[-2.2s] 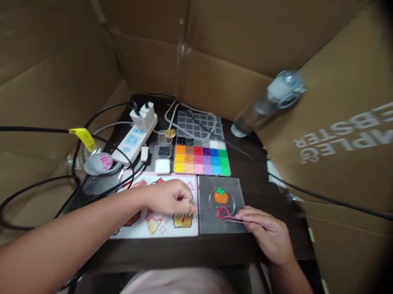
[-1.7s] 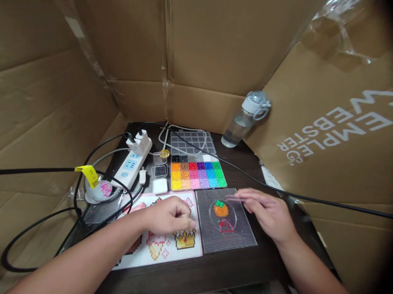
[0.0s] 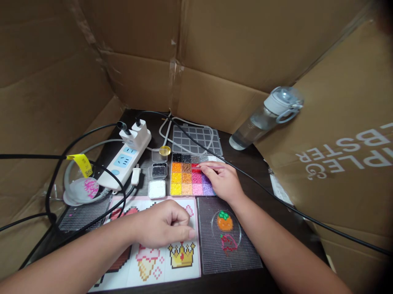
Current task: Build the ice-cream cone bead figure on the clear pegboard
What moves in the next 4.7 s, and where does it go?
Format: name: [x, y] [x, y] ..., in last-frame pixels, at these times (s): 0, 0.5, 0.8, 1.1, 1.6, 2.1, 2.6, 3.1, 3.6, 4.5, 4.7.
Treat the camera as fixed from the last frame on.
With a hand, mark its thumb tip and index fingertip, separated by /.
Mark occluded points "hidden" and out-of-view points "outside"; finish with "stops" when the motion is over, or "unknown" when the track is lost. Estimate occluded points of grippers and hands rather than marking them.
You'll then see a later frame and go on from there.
pink tweezers: [210, 167] [217, 165] [229, 165] [254, 200] [278, 269] [266, 275] [264, 277] [288, 256] [213, 164] stops
left hand: [197, 236]/[170, 231] [196, 235]/[170, 232] [198, 235]/[170, 231] [196, 235]/[169, 232] [196, 235]/[169, 231] [197, 234]/[171, 234] [198, 234]/[171, 233] [197, 236]/[171, 232] [193, 258]/[172, 255] [171, 268]/[184, 261] [180, 264]/[187, 259]
right hand: [201, 165]/[197, 169] [205, 162]/[199, 167] [214, 161]/[212, 163] [244, 192]/[241, 198] [266, 259]/[262, 255] [256, 269]/[246, 269] [254, 267]/[244, 269] [273, 246]/[265, 239] [201, 162]/[196, 165] stops

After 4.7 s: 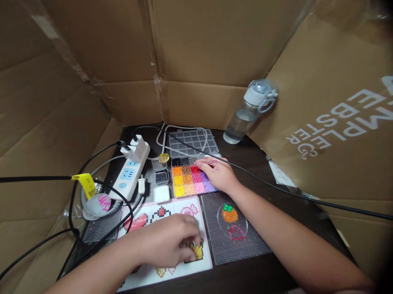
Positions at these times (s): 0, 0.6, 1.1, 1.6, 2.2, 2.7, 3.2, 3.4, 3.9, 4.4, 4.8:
pink tweezers: [209, 164] [207, 166] [203, 167] [202, 168] [202, 168] [235, 174] [265, 225] [279, 250] [270, 250] [271, 256] [269, 256]
left hand: [192, 258]/[198, 252] [193, 231]/[189, 231] [193, 230]/[190, 231] [193, 231]/[189, 231] [192, 230]/[190, 231] [192, 230]/[190, 231] [192, 230]/[189, 231] [191, 229]/[189, 230] [194, 227]/[190, 228] stops
right hand: [198, 162]/[192, 167] [197, 163]/[193, 167] [192, 166]/[188, 169] [189, 167]/[186, 170] [191, 166]/[187, 170] [223, 171]/[220, 175] unknown

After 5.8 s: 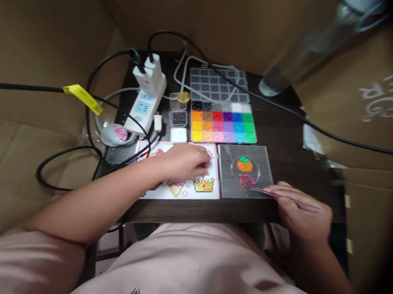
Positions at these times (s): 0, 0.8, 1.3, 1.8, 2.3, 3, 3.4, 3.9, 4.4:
pink tweezers: [284, 197] [283, 197] [299, 184] [247, 106] [233, 110] [229, 111] [228, 111] [254, 105] [293, 163]
right hand: [272, 193]/[268, 194] [270, 193]/[268, 192] [296, 181]/[294, 177] [233, 104]/[225, 109] [221, 106]/[215, 111] [215, 108]/[208, 111] [215, 107]/[209, 110] [239, 98]/[231, 106] [293, 161]/[288, 160]

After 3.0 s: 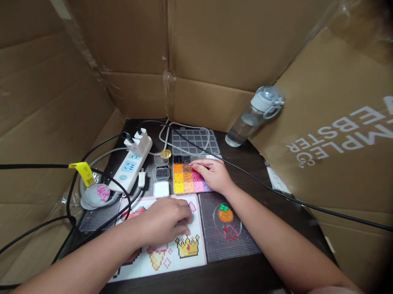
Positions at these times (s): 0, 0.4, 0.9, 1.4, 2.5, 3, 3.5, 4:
pink tweezers: [204, 166] [203, 166] [220, 164] [264, 213] [263, 257] [263, 257] [265, 257] [267, 252]
left hand: [187, 232]/[188, 227] [187, 232]/[187, 227] [187, 231]/[187, 226] [186, 231]/[186, 227] [188, 228]/[185, 225] [188, 228]/[185, 224] [187, 228]/[186, 225] [183, 242]/[190, 227]
right hand: [192, 164]/[188, 166] [192, 163]/[188, 166] [208, 159]/[204, 163] [263, 212]/[261, 208] [257, 251]/[248, 253] [256, 252]/[247, 255] [257, 251]/[251, 254] [263, 249]/[260, 250]

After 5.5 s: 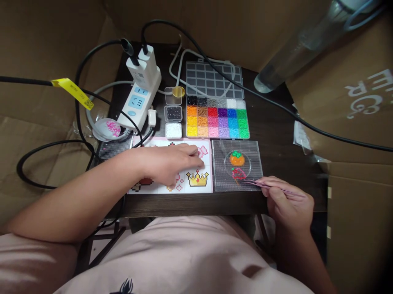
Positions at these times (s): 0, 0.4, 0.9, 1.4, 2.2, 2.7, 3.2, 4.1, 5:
pink tweezers: [271, 187] [272, 187] [276, 185] [257, 107] [228, 106] [228, 106] [277, 111] [272, 192] [273, 192]
left hand: [174, 182]/[201, 169] [171, 182]/[181, 171] [170, 185]/[175, 172] [167, 189]/[176, 172] [168, 187]/[178, 171] [168, 186]/[180, 170] [168, 183]/[176, 171] stops
right hand: [266, 184]/[261, 186] [266, 184]/[261, 185] [270, 184]/[264, 185] [247, 100]/[237, 107] [215, 105]/[209, 109] [218, 103]/[211, 109] [265, 106]/[254, 116] [264, 189]/[255, 191] [267, 188]/[259, 191]

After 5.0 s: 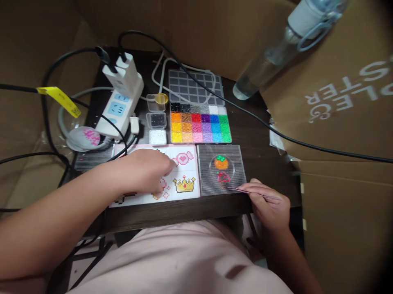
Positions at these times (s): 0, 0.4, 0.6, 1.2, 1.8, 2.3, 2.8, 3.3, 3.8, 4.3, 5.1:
pink tweezers: [253, 193] [257, 189] [264, 165] [210, 111] [203, 111] [203, 111] [240, 117] [252, 186] [251, 191] [251, 191] [263, 183]
right hand: [248, 189]/[241, 192] [252, 188]/[247, 188] [254, 162]/[248, 162] [198, 107]/[192, 113] [192, 109]/[188, 113] [193, 107]/[187, 112] [230, 111]/[223, 118] [248, 184]/[239, 185] [244, 189]/[235, 189] [247, 189]/[238, 190] [262, 183]/[259, 181]

